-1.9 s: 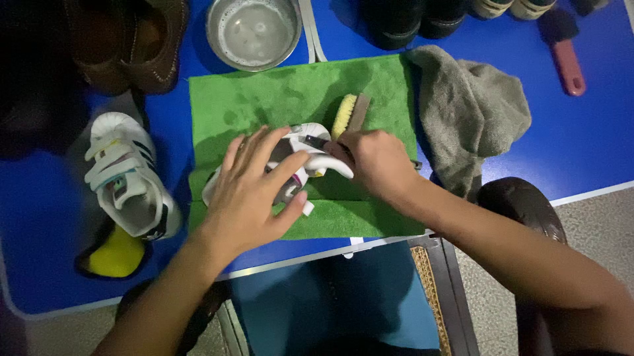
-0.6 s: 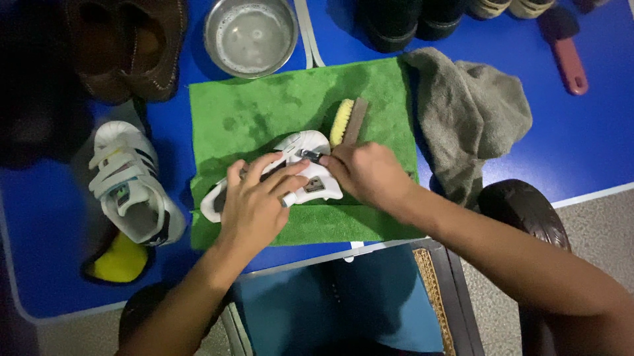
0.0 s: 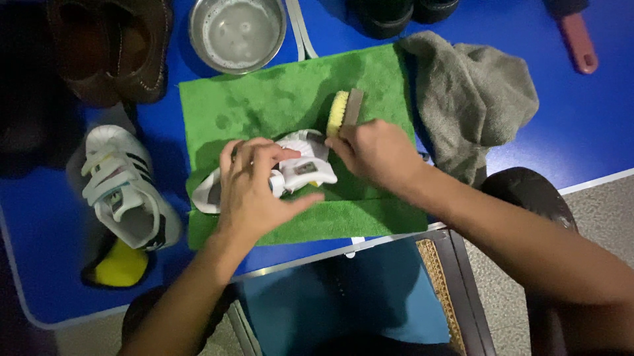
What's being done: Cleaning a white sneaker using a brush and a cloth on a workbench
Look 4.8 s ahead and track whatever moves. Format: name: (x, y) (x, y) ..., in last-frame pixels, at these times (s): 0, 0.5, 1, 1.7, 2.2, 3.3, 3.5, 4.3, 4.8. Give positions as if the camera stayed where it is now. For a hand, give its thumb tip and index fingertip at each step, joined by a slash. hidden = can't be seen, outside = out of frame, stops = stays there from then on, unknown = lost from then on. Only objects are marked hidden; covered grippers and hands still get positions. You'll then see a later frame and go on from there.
white sneaker with black stripes: (269, 173) (266, 173) (261, 174) (261, 176) stops
small black long-handled brush: (367, 149) (364, 151) (358, 158) (356, 151) (350, 139) (353, 151) (359, 146) (354, 143) (348, 139)
left hand: (317, 197)/(287, 159) (295, 168)/(282, 166) (267, 168)/(279, 175) (269, 190)/(262, 155) (270, 179)/(259, 166) (265, 164)/(282, 158) (264, 171)/(297, 172) (309, 176)/(290, 159) (289, 176)/(278, 176)
right hand: (338, 142)/(353, 151) (334, 143)/(350, 152) (328, 158)/(346, 167) (324, 159)/(343, 164) (318, 149)/(339, 152) (319, 161)/(340, 165) (328, 157)/(349, 160) (319, 153)/(343, 150) (317, 147)/(339, 152)

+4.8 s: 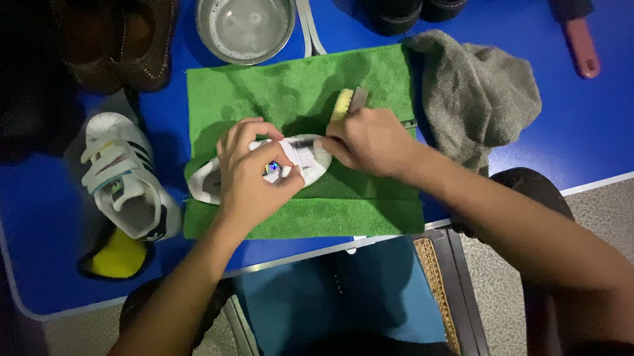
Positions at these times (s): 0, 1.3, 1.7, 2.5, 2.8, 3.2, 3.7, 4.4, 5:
small black long-handled brush: (355, 134) (367, 149) (370, 137) (383, 125) (367, 142) (366, 135) (370, 127) (359, 145) (372, 142)
wooden brush with yellow bristles: (349, 108) (349, 108) (349, 108) (355, 93) stops
right hand: (324, 142)/(346, 147) (337, 154)/(357, 158) (337, 145)/(357, 152) (336, 133)/(356, 140) (338, 151)/(352, 152) (338, 140)/(351, 139) (342, 138)/(361, 135) (327, 158)/(350, 160) (338, 157)/(369, 153)

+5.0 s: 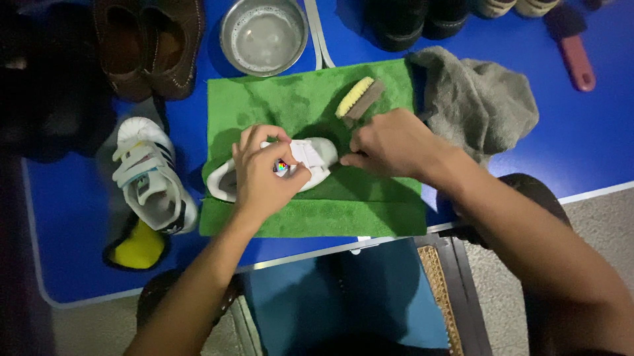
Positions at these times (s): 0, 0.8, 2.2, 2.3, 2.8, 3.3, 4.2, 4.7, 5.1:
small black long-handled brush: (376, 146) (382, 142) (426, 135) stops
grey cloth: (477, 103) (477, 103) (380, 146) (381, 145) (387, 145) (393, 139) (392, 150) (389, 152) (395, 152)
left hand: (300, 167)/(289, 169) (299, 168)/(289, 169) (296, 167)/(257, 104) (297, 167)/(257, 103) (297, 166)/(263, 104) stops
right hand: (345, 159)/(374, 156) (357, 154)/(376, 153) (340, 179)/(313, 158) (339, 179)/(319, 161) (334, 174)/(314, 160) (346, 160)/(329, 146) (354, 172)/(316, 150) (350, 169)/(316, 147) (350, 162)/(325, 144)

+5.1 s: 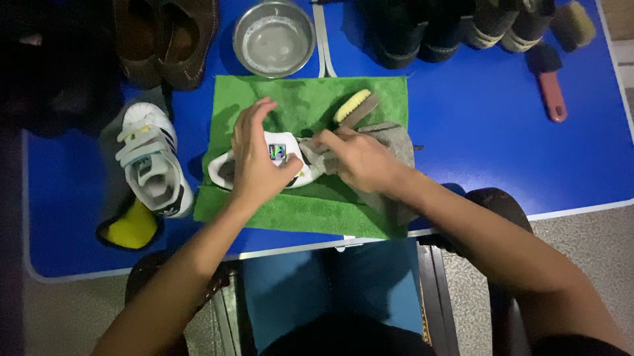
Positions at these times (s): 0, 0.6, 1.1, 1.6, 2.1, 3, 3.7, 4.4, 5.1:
grey cloth: (384, 158) (381, 157) (380, 158) (383, 172) (378, 169) (379, 169) (376, 163) (380, 168) (378, 169)
left hand: (292, 159)/(274, 104) (288, 155)/(269, 104) (289, 155)/(272, 111) (297, 166)/(281, 113) (293, 173)/(279, 168) (282, 138)/(285, 151) (278, 126)/(281, 147) (286, 136)/(284, 152) (283, 134)/(284, 150)
right hand: (343, 165)/(321, 145) (324, 174)/(318, 175) (338, 182)/(329, 180) (344, 148)/(333, 145) (340, 163)/(320, 155) (324, 153)/(312, 136) (324, 162)/(314, 154) (322, 160)/(327, 160) (323, 157)/(312, 148)

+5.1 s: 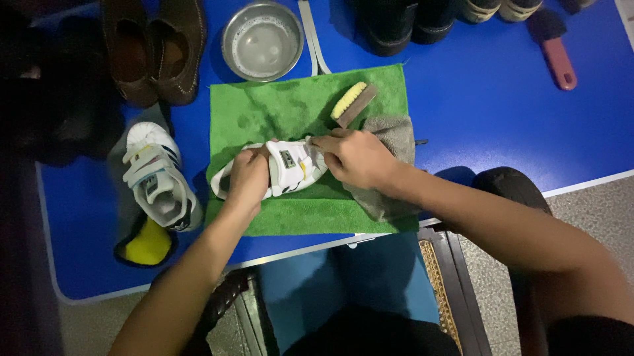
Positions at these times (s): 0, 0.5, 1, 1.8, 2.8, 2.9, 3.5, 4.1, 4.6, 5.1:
white sneaker with black stripes: (272, 169) (275, 171) (274, 170) (272, 170) (271, 170) (272, 170) (277, 178) (281, 181) (279, 181) (266, 177)
grey cloth: (382, 160) (390, 165) (391, 166) (388, 164) (385, 167) (386, 167) (391, 170) (391, 167) (386, 149) (383, 147)
left hand: (283, 137)/(285, 153) (282, 145)/(287, 158) (276, 149)/(281, 161) (276, 149)/(282, 160) (270, 144)/(274, 161) (269, 144)/(274, 160) (278, 154)/(282, 177) (282, 163)/(290, 187) (292, 157)/(297, 170) (273, 167)/(268, 153)
right hand: (325, 155)/(313, 147) (337, 167)/(337, 165) (338, 149)/(328, 146) (331, 154)/(314, 147) (321, 174)/(312, 170) (321, 174)/(318, 172) (341, 153)/(321, 141) (348, 151)/(326, 155) (337, 178)/(315, 173) (351, 153)/(323, 137)

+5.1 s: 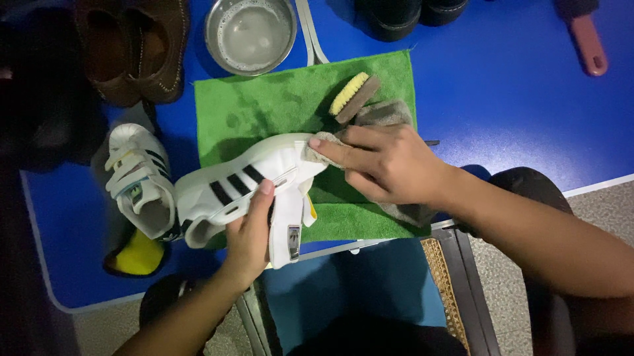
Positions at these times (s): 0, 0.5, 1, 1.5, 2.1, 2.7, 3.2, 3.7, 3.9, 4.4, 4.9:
white sneaker with black stripes: (258, 188) (261, 191) (260, 183) (258, 204) (268, 191) (251, 174) (229, 175) (231, 171) (230, 172) (238, 182) (252, 196)
small black long-handled brush: (431, 143) (431, 143) (431, 143) (431, 143) (431, 143) (385, 154) (293, 13) (273, 1) outside outside (354, 185)
grey cloth: (386, 158) (366, 169) (439, 121) (344, 205) (502, 75) (497, 83) stops
left hand: (264, 177)/(260, 160) (237, 177)/(275, 164) (162, 174)/(255, 144) (163, 187)/(264, 154) (180, 176)/(256, 166) (270, 190)/(273, 160) (251, 159)/(250, 151) (246, 158)/(252, 147) (246, 161)/(252, 149) (245, 162)/(259, 156) (291, 194)/(297, 196)
right hand: (350, 163)/(317, 146) (347, 181)/(312, 175) (488, 99)/(472, 63) (356, 237)/(312, 209) (472, 43)/outside (396, 160)/(395, 145) (309, 27)/(300, 11) (283, 10)/outside outside (351, 12)/outside (319, 214)/(369, 172)

